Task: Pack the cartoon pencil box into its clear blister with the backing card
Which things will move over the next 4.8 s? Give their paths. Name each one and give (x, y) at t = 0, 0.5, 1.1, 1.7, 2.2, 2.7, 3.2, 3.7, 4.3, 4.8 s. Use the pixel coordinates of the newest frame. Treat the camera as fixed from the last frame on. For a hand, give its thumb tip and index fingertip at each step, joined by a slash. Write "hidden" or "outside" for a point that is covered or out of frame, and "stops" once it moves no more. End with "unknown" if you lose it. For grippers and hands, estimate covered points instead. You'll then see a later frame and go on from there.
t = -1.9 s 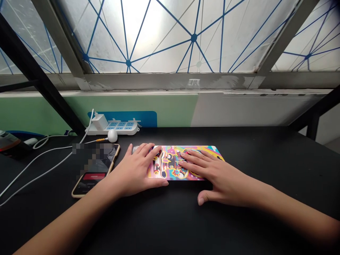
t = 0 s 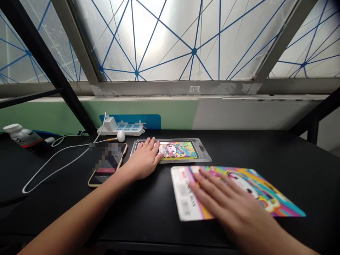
colorful cartoon backing card: (232, 190) (183, 184) (140, 191) stops
clear plastic blister tray: (171, 151) (180, 152) (171, 141) (176, 148) stops
green cartoon pencil box: (169, 150) (177, 151) (174, 151) (172, 150) (179, 176) (181, 183) (187, 189) (189, 183) (185, 180) (182, 180)
left hand: (163, 153)/(159, 143) (171, 155)/(167, 144) (168, 154)/(167, 146) (164, 151)/(160, 139) (151, 181)/(156, 171) (148, 198)/(149, 167) (148, 203)/(145, 161) (152, 194)/(153, 173) (152, 185)/(150, 167) (150, 190)/(149, 165)
right hand: (216, 204)/(191, 184) (151, 202)/(149, 184) (184, 151)/(186, 144) (185, 155)/(189, 143) (218, 181)/(208, 174) (208, 205)/(205, 180) (215, 159)/(208, 160) (226, 197)/(217, 175) (213, 170)/(209, 162) (183, 174)/(182, 168)

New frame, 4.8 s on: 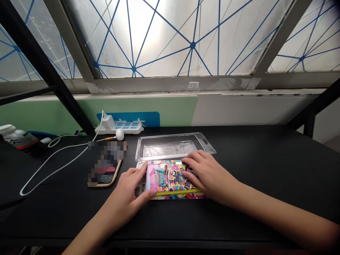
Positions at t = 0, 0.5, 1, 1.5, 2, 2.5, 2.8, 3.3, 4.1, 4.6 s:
colorful cartoon backing card: (181, 196) (181, 196) (181, 196) (181, 196) (181, 196) (181, 196) (181, 196) (181, 196) (183, 192) (219, 154)
green cartoon pencil box: (183, 177) (185, 179) (186, 179) (188, 176) (189, 178) (182, 133) (177, 140) (174, 142) (171, 141) (171, 149)
left hand: (151, 189)/(149, 163) (151, 193)/(145, 156) (140, 183)/(148, 165) (144, 186)/(148, 164) (152, 196)/(148, 161) (160, 145)/(157, 129) (157, 151)/(155, 137) (158, 151)/(153, 138) (158, 150)/(159, 142) (160, 154)/(162, 145)
right hand: (183, 171)/(182, 165) (176, 165)/(179, 166) (195, 203)/(198, 193) (226, 197)/(214, 168) (218, 192)/(213, 160) (203, 146)/(203, 126) (196, 149)/(194, 131) (196, 155)/(190, 145) (186, 168)/(195, 165) (214, 139)/(221, 145)

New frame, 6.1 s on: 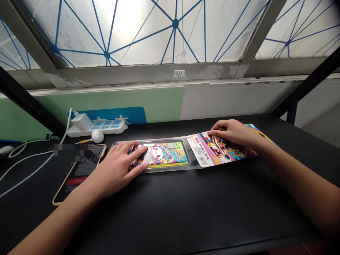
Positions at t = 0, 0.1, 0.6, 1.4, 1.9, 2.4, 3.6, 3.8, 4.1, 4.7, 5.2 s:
colorful cartoon backing card: (229, 145) (224, 147) (212, 157) (215, 155) (196, 158) (167, 160) (170, 159) (168, 149) (162, 152) (165, 182) (171, 178)
clear plastic blister tray: (158, 155) (158, 156) (157, 160) (156, 159) (122, 165) (103, 170) (168, 177) (166, 165) (161, 139) (162, 165) (169, 161)
green cartoon pencil box: (156, 154) (156, 154) (156, 154) (156, 154) (156, 154) hidden hidden hidden (161, 141) (163, 165) (166, 161)
left hand: (144, 164)/(147, 148) (144, 166)/(147, 149) (150, 172)/(153, 152) (110, 136)/(127, 133) (101, 136)/(123, 133) (106, 134)/(120, 133) (127, 139)/(130, 136) (119, 134)/(131, 134) (109, 128)/(121, 132) (136, 180)/(149, 155) (137, 176)/(154, 153)
right hand: (206, 133)/(212, 136) (203, 135)/(208, 138) (189, 139)/(195, 146) (195, 146)/(199, 144) (159, 149)/(165, 144) (142, 151)/(149, 144) (191, 141)/(197, 140) (196, 138)/(204, 136) (198, 146)/(210, 146) (193, 180)/(180, 155) (191, 164)/(185, 139)

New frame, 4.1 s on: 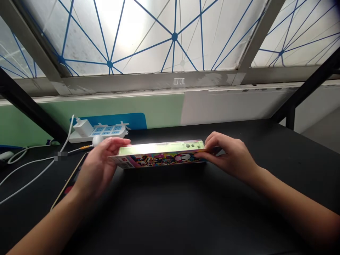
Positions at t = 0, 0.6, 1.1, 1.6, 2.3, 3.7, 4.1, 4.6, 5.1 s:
colorful cartoon backing card: (162, 159) (165, 190) (172, 186) (166, 146) (164, 158) (169, 160) (169, 158) (180, 159) (180, 160)
clear plastic blister tray: (162, 149) (164, 174) (170, 169) (166, 164) (164, 174) hidden hidden hidden hidden
green cartoon pencil box: (162, 149) (164, 172) (167, 168) (166, 165) (164, 174) hidden hidden hidden hidden
left hand: (111, 136)/(122, 139) (136, 188)/(150, 162) (137, 183)/(155, 160) (142, 168)/(140, 137) (141, 174)/(144, 170) (149, 179)/(147, 152) (147, 182)/(146, 150) (148, 183)/(145, 148) (137, 155)/(136, 147)
right hand: (199, 153)/(211, 153) (194, 188)/(181, 162) (192, 171)/(186, 145) (194, 170)/(191, 142) (190, 165)/(182, 159) (172, 188)/(166, 157) (143, 199)/(139, 157) (169, 194)/(156, 155) (168, 192)/(155, 155)

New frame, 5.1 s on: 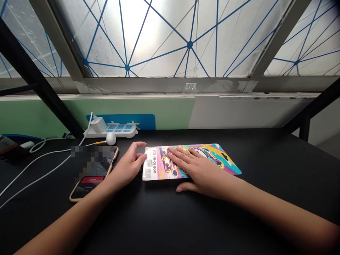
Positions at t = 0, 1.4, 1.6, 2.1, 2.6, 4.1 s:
colorful cartoon backing card: (190, 161) (196, 158) (213, 158) (228, 152) (231, 204) (183, 190)
clear plastic blister tray: hidden (125, 162) (161, 159) (161, 155) (163, 154) (177, 155)
green cartoon pencil box: hidden (160, 156) (160, 156) (160, 156) (160, 155) (178, 155)
left hand: (150, 154)/(147, 146) (172, 154)/(165, 138) (173, 156)/(165, 142) (167, 155)/(162, 141) (167, 153)/(164, 142) (175, 149)/(176, 149)
right hand: (177, 191)/(166, 155) (170, 177)/(161, 160) (191, 169)/(178, 156) (219, 157)/(197, 150) (196, 211)/(175, 189) (194, 157)/(195, 153)

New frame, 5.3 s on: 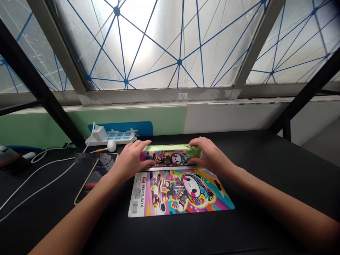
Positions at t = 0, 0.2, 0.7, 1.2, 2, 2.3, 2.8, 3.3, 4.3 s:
green cartoon pencil box: (172, 156) (173, 158) (182, 196) (185, 200) (186, 191) (183, 192) (178, 185) (178, 186) (180, 185)
left hand: (154, 160)/(152, 142) (150, 165)/(154, 155) (145, 210)/(153, 182) (146, 209)/(143, 169) (148, 204)/(151, 178) (149, 197)/(150, 180) (147, 201)/(142, 167) (146, 199)/(140, 163) (139, 193)/(143, 172)
right hand: (189, 158)/(188, 147) (200, 162)/(194, 154) (209, 209)/(205, 190) (212, 178)/(207, 177) (216, 205)/(206, 178) (210, 178)/(210, 179) (194, 178)/(202, 172) (175, 172)/(178, 174) (219, 198)/(207, 172)

